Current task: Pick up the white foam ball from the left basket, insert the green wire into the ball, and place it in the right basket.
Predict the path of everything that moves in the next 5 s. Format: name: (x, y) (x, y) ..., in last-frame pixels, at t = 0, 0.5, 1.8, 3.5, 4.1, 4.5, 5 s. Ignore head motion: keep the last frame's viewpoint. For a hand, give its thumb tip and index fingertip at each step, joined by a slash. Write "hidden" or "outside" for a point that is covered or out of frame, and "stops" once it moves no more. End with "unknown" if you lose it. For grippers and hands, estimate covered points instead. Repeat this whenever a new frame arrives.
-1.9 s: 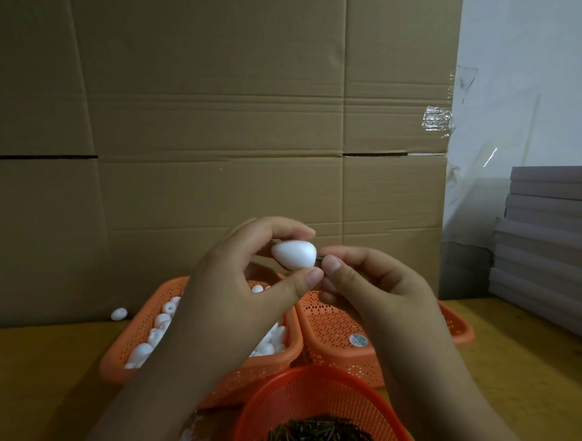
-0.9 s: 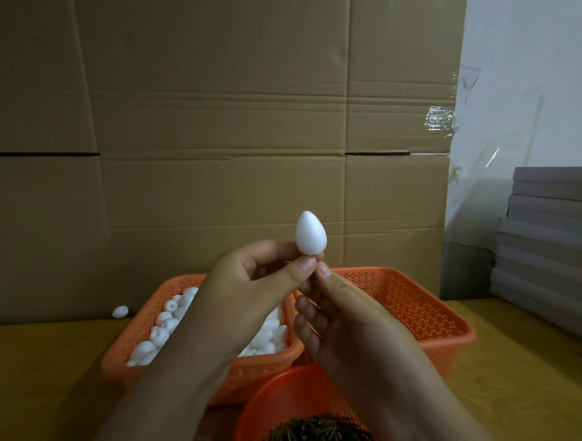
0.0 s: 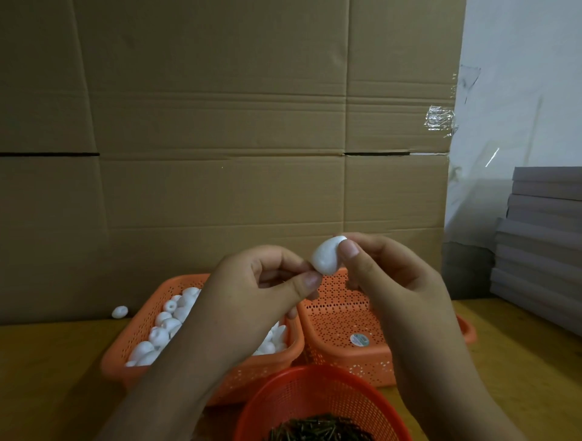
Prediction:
white foam ball: (328, 256) (313, 236) (310, 267) hidden hidden hidden hidden
white foam ball: hidden hidden hidden hidden (277, 283) (295, 276) (290, 273)
left hand: (325, 276)/(325, 281) (314, 265)/(327, 267) (311, 283)/(311, 293) unknown
right hand: (352, 253)/(331, 242) (318, 270)/(302, 262) (312, 284)/(302, 292) unknown

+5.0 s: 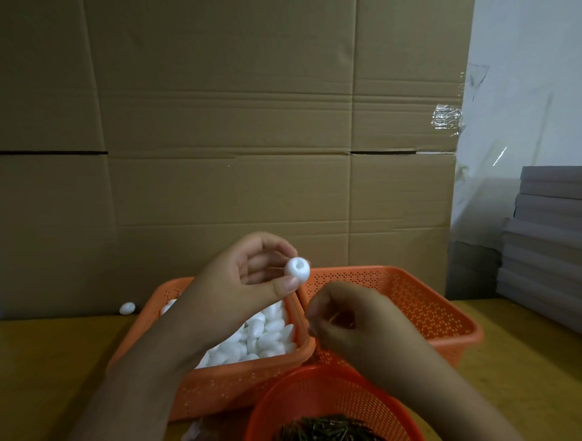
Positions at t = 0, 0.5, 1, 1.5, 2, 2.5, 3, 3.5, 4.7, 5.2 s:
white foam ball: (297, 270) hidden hidden hidden (284, 266) (283, 264) (298, 269) (300, 269) (311, 266) (321, 241)
short green wire: hidden hidden hidden hidden hidden (324, 283) (333, 263) (330, 266) (334, 267) (325, 264)

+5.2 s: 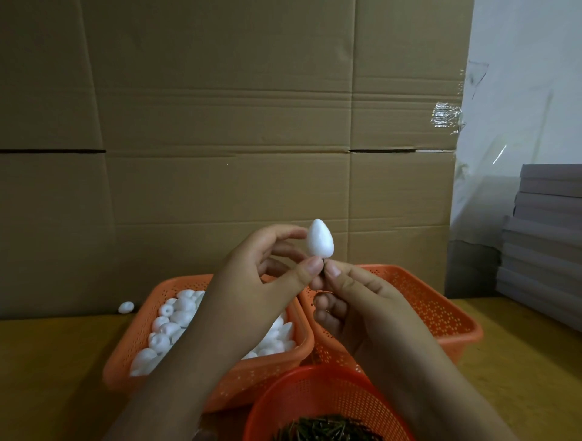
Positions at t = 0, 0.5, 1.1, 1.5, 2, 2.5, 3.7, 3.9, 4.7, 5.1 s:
white foam ball: (320, 239) (313, 242) (334, 260) (332, 257) (332, 265) (325, 252) (311, 267) (302, 272) (311, 274) (351, 316)
short green wire: (324, 262) (320, 265) (316, 269) (313, 260) (315, 267) (310, 264) hidden hidden (329, 275) (361, 313)
left hand: (320, 263)/(319, 236) (314, 263)/(317, 265) (318, 276)/(315, 272) (307, 263)/(309, 265) (311, 265)/(311, 277) (303, 259)/(311, 278) (311, 257)/(317, 261) (306, 262)/(312, 259) (306, 280)/(310, 257) (268, 280)/(271, 274)
right hand: (325, 268)/(307, 277) (324, 275)/(307, 284) (354, 260)/(339, 245) (352, 261)/(333, 240) (351, 258)/(340, 263) (321, 277)/(306, 261) (312, 287)/(311, 289) (308, 289)/(307, 287) (337, 275)/(331, 274) (372, 305)/(359, 308)

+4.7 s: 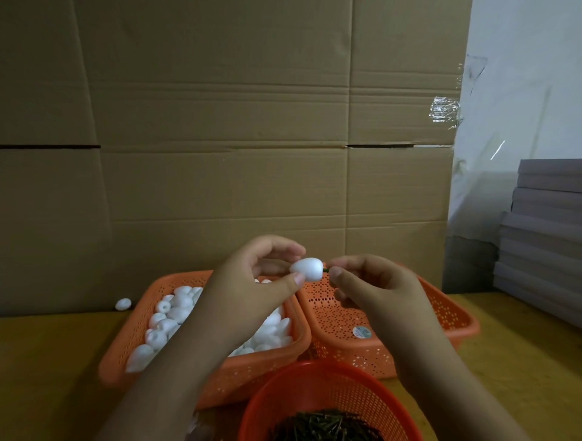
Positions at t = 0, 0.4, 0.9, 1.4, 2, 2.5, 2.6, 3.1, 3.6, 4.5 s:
white foam ball: (307, 269) (349, 311) hidden hidden hidden hidden hidden hidden hidden hidden
short green wire: (326, 270) (359, 309) hidden hidden hidden hidden hidden hidden hidden hidden
white foam ball: hidden hidden hidden hidden hidden hidden hidden (290, 267) (304, 266) hidden
left hand: (302, 275)/(306, 253) (264, 276)/(267, 270) (241, 293)/(243, 287) unknown
right hand: (333, 270)/(327, 269) (369, 301)/(356, 303) (359, 309)/(346, 305) unknown

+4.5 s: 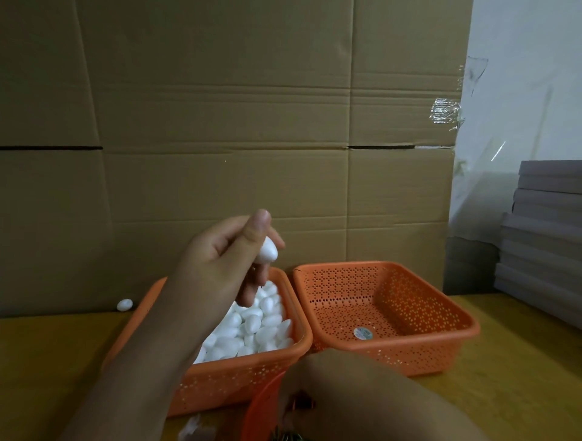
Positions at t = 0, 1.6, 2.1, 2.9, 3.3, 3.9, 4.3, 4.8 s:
white foam ball: hidden hidden hidden (278, 232) (303, 244) (303, 244) (309, 250) (308, 256)
short green wire: hidden hidden hidden (327, 257) (331, 242) (326, 248) stops

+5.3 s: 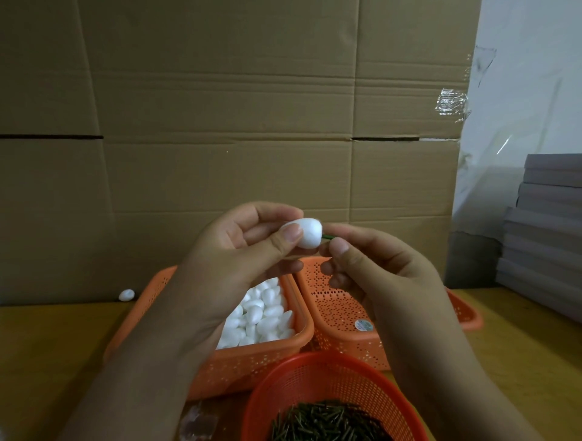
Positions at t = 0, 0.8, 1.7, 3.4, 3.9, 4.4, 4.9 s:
white foam ball: (305, 233) (309, 232) (329, 214) hidden hidden hidden hidden
left hand: (301, 234)/(307, 217) (318, 232)/(317, 208) (322, 237)/(311, 197) unknown
right hand: (339, 249)/(318, 233) (329, 253)/(309, 258) (332, 248)/(312, 247) unknown

